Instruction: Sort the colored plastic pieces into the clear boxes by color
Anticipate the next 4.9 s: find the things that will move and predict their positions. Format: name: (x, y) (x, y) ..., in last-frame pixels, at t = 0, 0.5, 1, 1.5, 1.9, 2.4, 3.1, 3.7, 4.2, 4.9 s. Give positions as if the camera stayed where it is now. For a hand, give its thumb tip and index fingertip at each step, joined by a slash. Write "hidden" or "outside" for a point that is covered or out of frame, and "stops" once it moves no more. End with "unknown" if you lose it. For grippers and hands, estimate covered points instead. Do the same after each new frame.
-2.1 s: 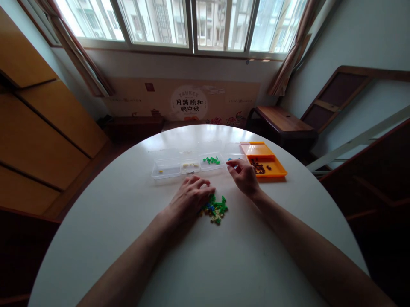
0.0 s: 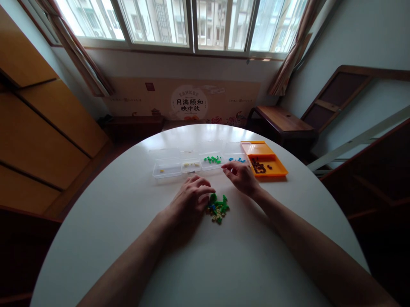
small green plastic piece: hidden (211, 195) (207, 181) (207, 179) (208, 178) (216, 158) hidden hidden hidden hidden
small green plastic piece: hidden hidden hidden hidden hidden hidden (214, 196) (209, 187) (209, 186) (218, 155)
left hand: (208, 197)/(216, 195) (210, 193)/(211, 195) (208, 180)/(207, 183) (206, 181)/(210, 180) (207, 181)/(211, 177) (202, 191)/(205, 188) (210, 196)/(216, 195) (209, 187)/(209, 187) (209, 186)/(207, 187) (197, 181)/(195, 182)
right hand: (225, 170)/(222, 169) (218, 179)/(214, 179) (208, 184)/(209, 183) (210, 180)/(206, 181) (211, 179)/(206, 180) (218, 158)/(215, 157) (223, 172)/(218, 171) (215, 185)/(213, 183) (212, 187)/(211, 188) (218, 154)/(218, 154)

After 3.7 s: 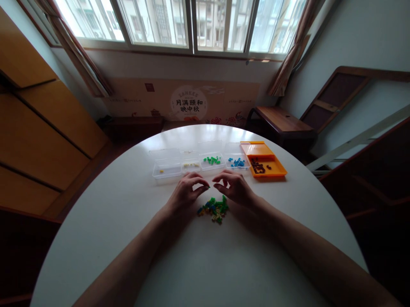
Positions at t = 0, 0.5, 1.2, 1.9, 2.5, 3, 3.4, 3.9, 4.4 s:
small green plastic piece: (209, 187) (209, 186) (218, 155) hidden hidden hidden hidden hidden hidden
small green plastic piece: hidden hidden hidden hidden (206, 205) (206, 193) (206, 190) (217, 159) hidden
left hand: (208, 187)/(209, 187) (209, 186)/(207, 187) (197, 181)/(195, 182) (199, 190)/(201, 192) (205, 205)/(206, 207) (205, 191)/(204, 194) (204, 188)/(204, 191) (197, 190)/(198, 192) (192, 209)/(201, 206)
right hand: (215, 185)/(213, 183) (212, 187)/(211, 188) (218, 155)/(217, 154) (222, 180)/(221, 180) (222, 180)/(220, 181) (212, 194)/(211, 191) (210, 193)/(209, 196) (218, 160)/(216, 161) (218, 170)/(215, 170)

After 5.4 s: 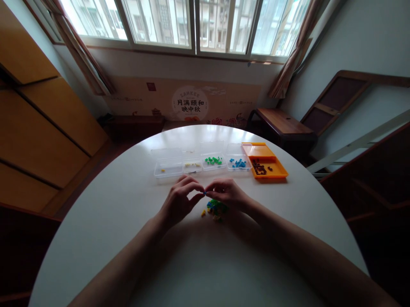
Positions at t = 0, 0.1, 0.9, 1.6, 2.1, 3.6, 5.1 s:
small blue plastic piece: (205, 193) (205, 193) (237, 157) hidden hidden hidden hidden
small blue plastic piece: hidden hidden hidden (210, 205) (206, 194) (238, 162) hidden
left hand: (205, 193)/(204, 194) (205, 194)/(204, 196) (205, 198)/(205, 197) (207, 204)/(210, 205) (206, 193)/(206, 196) (208, 202)/(211, 203) (208, 187)/(211, 185)
right hand: (206, 195)/(205, 195) (206, 196)/(204, 194) (238, 160)/(237, 157) (231, 168)/(228, 166) (215, 185)/(212, 185) (239, 162)/(238, 163) (216, 181)/(214, 185)

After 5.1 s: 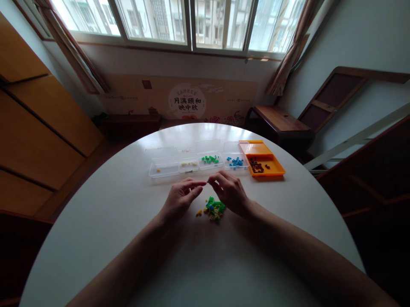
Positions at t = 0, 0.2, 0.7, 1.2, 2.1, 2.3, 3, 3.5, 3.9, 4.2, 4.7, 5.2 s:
small blue plastic piece: (208, 181) (229, 162) (238, 160) hidden hidden hidden hidden hidden hidden hidden hidden hidden
small blue plastic piece: hidden hidden hidden (208, 205) (203, 187) (204, 188) (237, 157) hidden hidden hidden hidden hidden
small green plastic piece: hidden hidden hidden hidden hidden hidden hidden hidden (209, 200) (206, 192) (205, 189) (207, 184)
left hand: (203, 187)/(207, 184) (203, 191)/(207, 188) (204, 199)/(209, 197) (206, 204)/(209, 207) (204, 187)/(203, 189) (204, 187)/(203, 189) (203, 189)/(204, 190) (209, 202)/(213, 201) (208, 201)/(211, 203) (206, 192)/(206, 193) (204, 188)/(203, 188) (203, 187)/(203, 186)
right hand: (212, 181)/(210, 184) (231, 164)/(229, 166) (239, 161)/(237, 161) (232, 166)/(230, 166) (207, 189)/(207, 192) (207, 188)/(206, 192) (238, 157)/(236, 156) (229, 167)/(226, 166) (224, 171)/(221, 171) (216, 179)/(213, 180) (206, 190)/(207, 192) (211, 185)/(209, 186)

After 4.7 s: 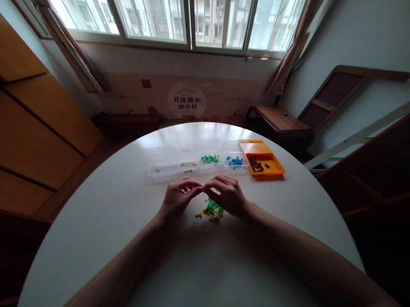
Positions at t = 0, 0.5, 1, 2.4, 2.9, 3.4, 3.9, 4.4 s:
small green plastic piece: (204, 188) (206, 183) (213, 154) hidden hidden hidden hidden hidden
small green plastic piece: hidden hidden hidden (209, 200) (202, 187) (201, 185) (213, 153) hidden
left hand: (203, 187)/(202, 188) (203, 187)/(202, 185) (202, 192)/(204, 189) (207, 200)/(209, 203) (201, 188)/(200, 188) (201, 189)/(199, 188) (204, 194)/(202, 196) (207, 203)/(214, 203)
right hand: (205, 189)/(206, 192) (210, 184)/(208, 186) (215, 156)/(213, 153) (213, 176)/(210, 176) (203, 188)/(202, 190) (203, 186)/(201, 187) (214, 154)/(212, 153) (217, 174)/(214, 174)

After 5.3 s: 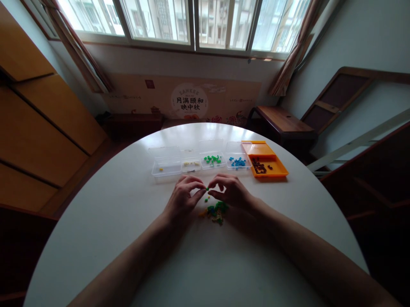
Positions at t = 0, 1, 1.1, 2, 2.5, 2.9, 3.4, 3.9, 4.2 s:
small green plastic piece: hidden hidden hidden (204, 188) (204, 189) (208, 175) hidden hidden hidden
left hand: (205, 189)/(206, 190) (203, 202)/(206, 200) (204, 200)/(206, 200) (203, 188)/(203, 190) (204, 190)/(200, 191) (204, 191)/(201, 193) (203, 193)/(203, 194) (205, 209)/(211, 208) (207, 206)/(210, 208)
right hand: (210, 192)/(209, 191) (219, 169)/(215, 166) (219, 170)/(215, 169) (208, 191)/(206, 193) (207, 190)/(203, 192) (210, 175)/(207, 178) (220, 178)/(216, 178) (229, 197)/(224, 199) (227, 197)/(223, 201)

